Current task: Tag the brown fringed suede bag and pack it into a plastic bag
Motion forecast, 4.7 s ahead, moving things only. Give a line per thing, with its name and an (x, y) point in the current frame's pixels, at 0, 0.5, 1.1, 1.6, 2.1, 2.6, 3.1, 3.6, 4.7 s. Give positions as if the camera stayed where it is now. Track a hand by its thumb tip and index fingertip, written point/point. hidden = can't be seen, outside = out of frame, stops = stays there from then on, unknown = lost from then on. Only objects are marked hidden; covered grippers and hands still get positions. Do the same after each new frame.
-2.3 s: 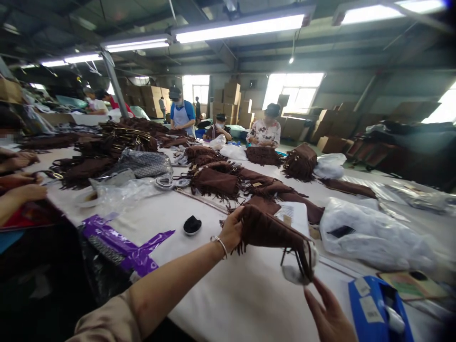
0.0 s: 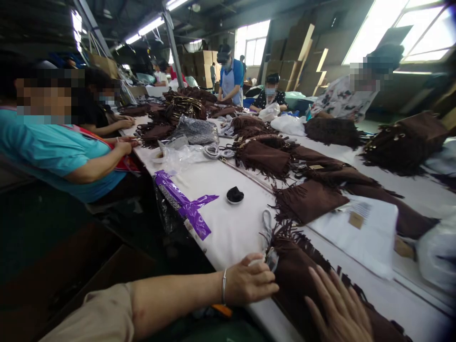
brown fringed suede bag: (321, 290) (337, 308) (334, 301) (336, 305) (339, 309) (345, 321) (351, 327) (339, 303) (350, 328)
kraft paper hang tag: hidden (284, 280) (304, 286) (309, 290) stops
plastic-wrapped bag strap: (269, 252) (267, 292) (265, 287) (265, 274) (228, 291) (269, 325) (276, 298) (277, 297) (274, 305)
left hand: (270, 294)/(277, 289) (269, 282)/(273, 273) (264, 275)/(265, 273) (263, 229)/(269, 232) (241, 278)/(230, 281) (284, 291)/(271, 314) (271, 281)/(264, 292) (279, 265)/(288, 271) (295, 255)/(297, 245)

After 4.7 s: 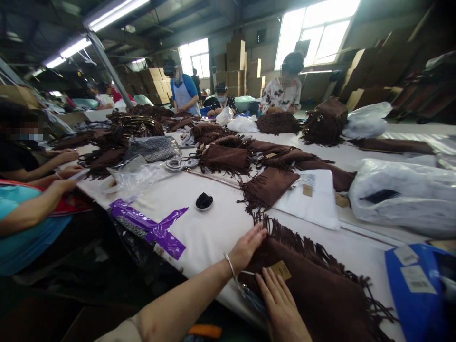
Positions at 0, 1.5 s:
left hand: (261, 240)/(264, 230) (304, 331)/(339, 325)

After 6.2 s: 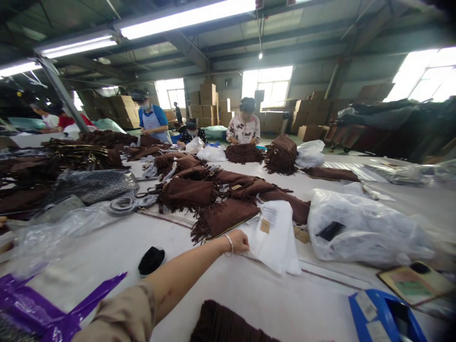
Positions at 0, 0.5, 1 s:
left hand: (248, 251)/(247, 250) (256, 242)/(252, 240) (257, 238)/(255, 238)

